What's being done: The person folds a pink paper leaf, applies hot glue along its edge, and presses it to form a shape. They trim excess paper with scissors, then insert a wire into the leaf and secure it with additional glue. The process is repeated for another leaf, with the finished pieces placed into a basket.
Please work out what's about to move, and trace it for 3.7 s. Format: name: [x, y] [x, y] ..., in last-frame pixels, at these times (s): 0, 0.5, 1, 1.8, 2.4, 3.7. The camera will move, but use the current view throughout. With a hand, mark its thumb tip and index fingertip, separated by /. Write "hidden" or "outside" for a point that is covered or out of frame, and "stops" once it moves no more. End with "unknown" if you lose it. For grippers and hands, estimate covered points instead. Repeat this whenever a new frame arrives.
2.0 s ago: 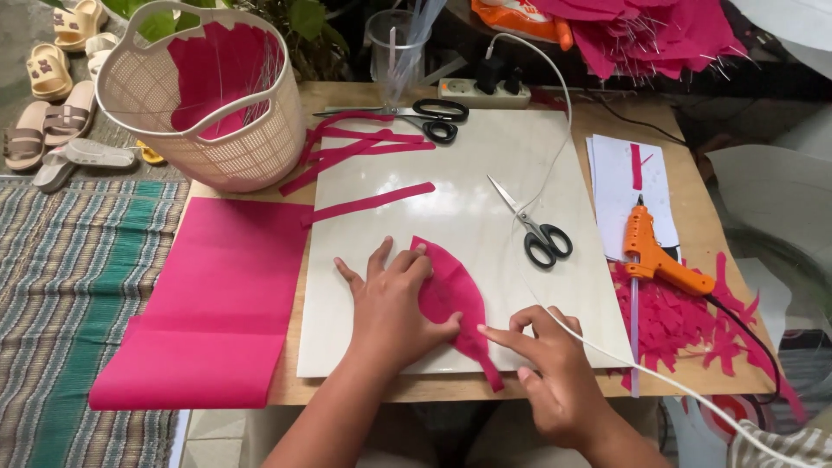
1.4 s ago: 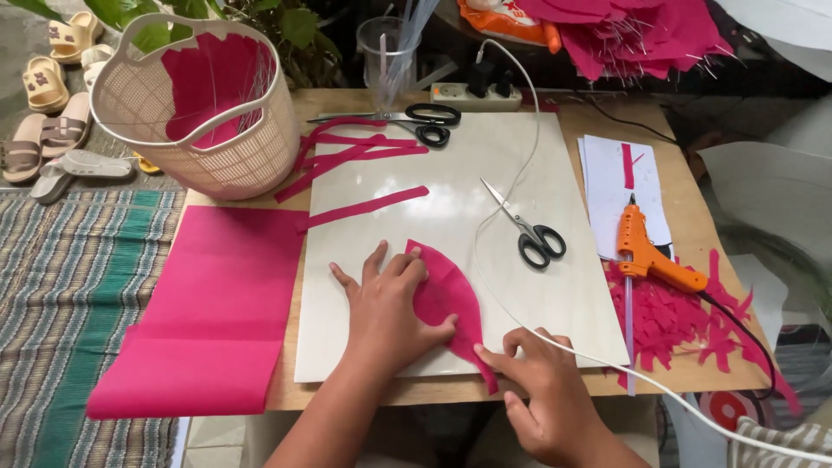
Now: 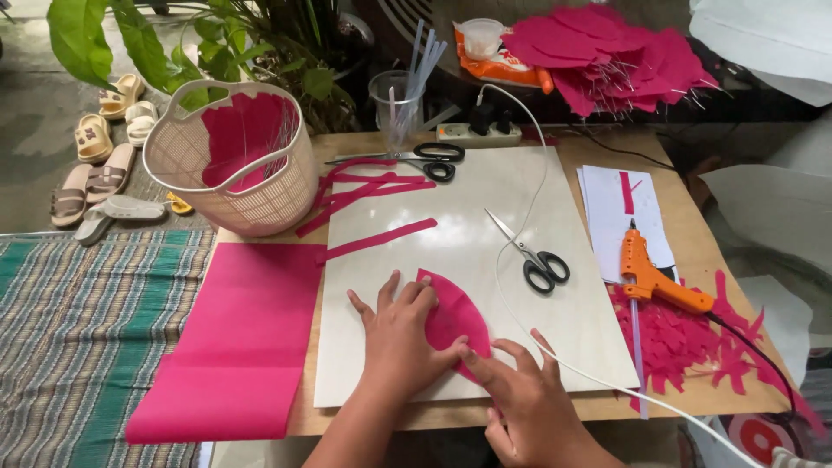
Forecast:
pink paper leaf with wire: [452, 321] [453, 323] [453, 324] [454, 326] [468, 332] [436, 412]
short pink paper strip: [498, 401] [498, 401] [498, 401] [498, 401] [525, 378] [478, 393]
left hand: [463, 349]/[437, 316] [468, 349]/[438, 317] [463, 349]/[438, 317] [463, 347]/[436, 313] [492, 376]/[466, 321] [450, 422]/[452, 390]
right hand: [497, 411]/[467, 340] [498, 415]/[469, 340] [503, 412]/[473, 344] [527, 422]/[504, 385] [527, 391]/[528, 386] [532, 278]/[543, 263]

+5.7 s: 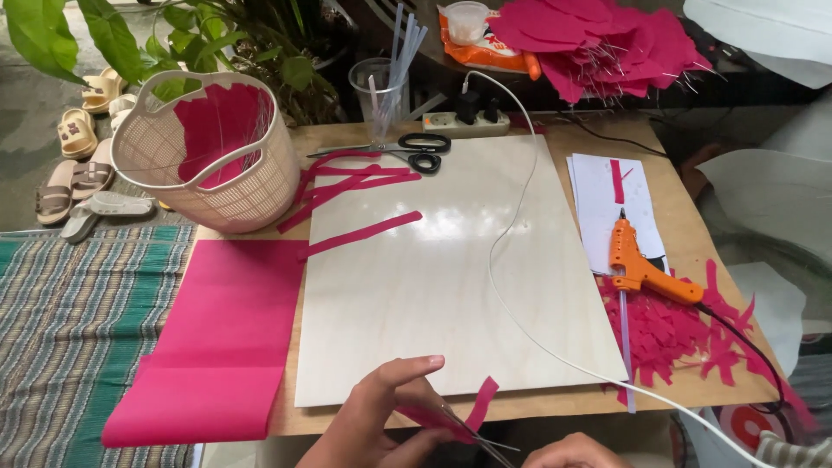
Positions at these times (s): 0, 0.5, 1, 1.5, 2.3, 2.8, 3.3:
pink paper leaf with wire: [426, 417] [429, 420] [421, 404] [388, 361] [390, 319] stops
small black-handled scissors: hidden hidden [510, 421] [519, 331] [523, 317] stops
short pink paper strip: [481, 404] [473, 410] [477, 399] [477, 399] [481, 403] [479, 415] [548, 423]
left hand: [449, 439]/[438, 354] [445, 443]/[438, 356] [439, 418]/[427, 331] [392, 374]/[388, 362] [411, 369]/[411, 375] stops

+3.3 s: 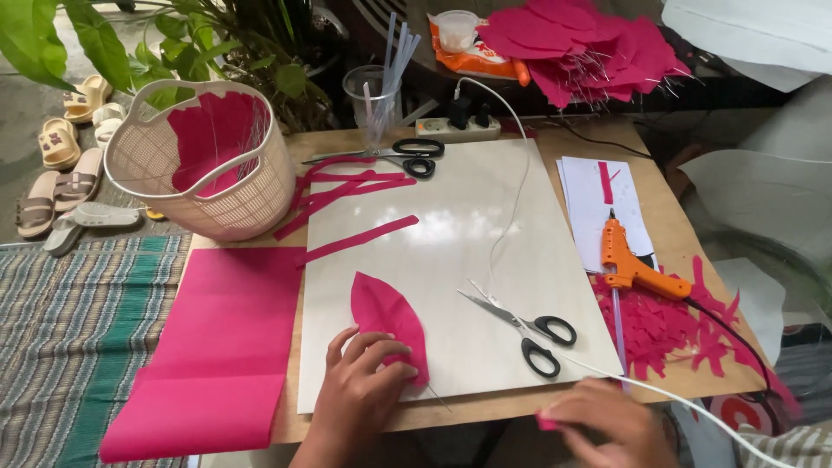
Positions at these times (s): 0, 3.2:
left hand: [411, 373]/[411, 379] [278, 392]/[264, 378]
right hand: [564, 429]/[552, 415] [677, 91]/[698, 76]

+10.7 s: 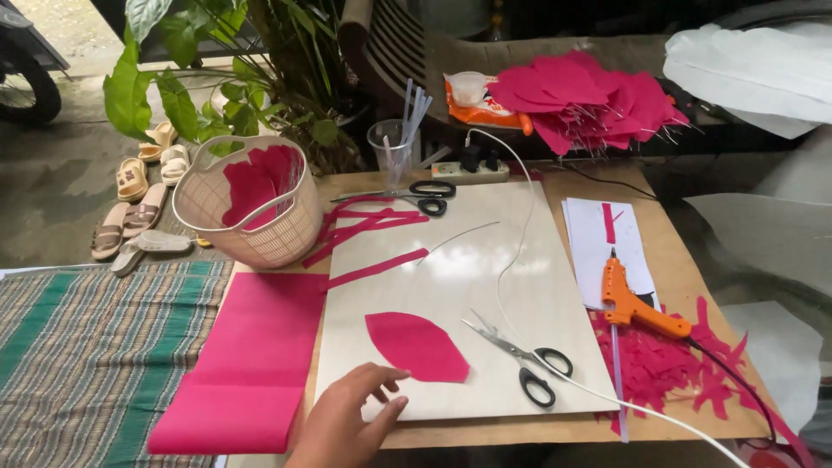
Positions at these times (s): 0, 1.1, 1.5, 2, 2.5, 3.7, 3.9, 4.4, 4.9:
small black-handled scissors: [521, 356] [541, 287] [530, 256] [512, 233] [479, 224] stops
thin metal wire: [456, 235] [462, 238] [461, 239] [426, 274] [395, 333] [434, 405] [431, 408] [410, 425] [405, 435]
left hand: [403, 402]/[405, 379] [437, 249]/[431, 244] [436, 253]/[432, 244] [393, 294]/[387, 295] [393, 350]/[396, 360] [431, 405]/[439, 404] [427, 407]/[434, 405] [406, 423]/[413, 424] [396, 433]/[407, 429]

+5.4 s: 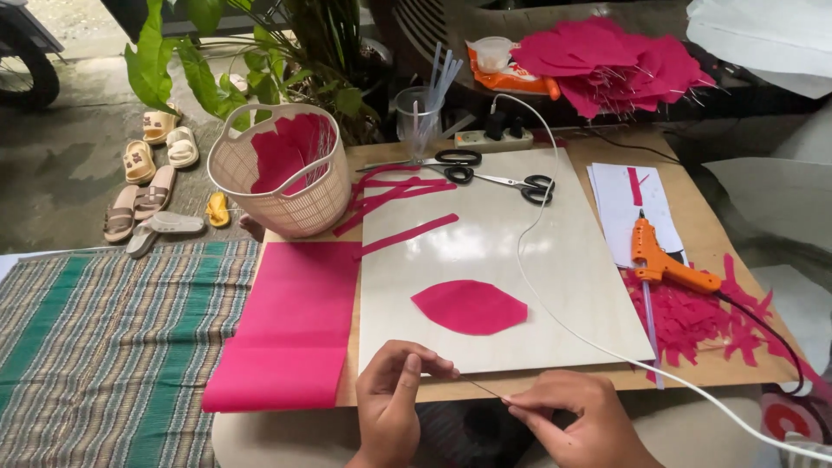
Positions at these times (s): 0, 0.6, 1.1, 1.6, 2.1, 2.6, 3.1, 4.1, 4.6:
pink paper leaf: [469, 307] [469, 307] [469, 307] [470, 315] [476, 311] [478, 298] stops
thin metal wire: [460, 377] [469, 377] [475, 344] [484, 317] [497, 317] stops
left hand: [417, 358]/[433, 359] [421, 352]/[436, 356] [427, 327]/[444, 330] [461, 344]/[464, 329] [496, 345]/[477, 310] [496, 335]/[476, 300] [493, 334]/[478, 297] [491, 318]/[480, 303] [490, 321]/[480, 298]
right hand: [518, 421]/[507, 410] [531, 411]/[520, 404] [534, 374]/[520, 368] [540, 339]/[534, 335] [539, 338]/[536, 336] [528, 357]/[521, 338] [541, 357]/[530, 345] [536, 357]/[524, 345] [527, 368]/[515, 352]

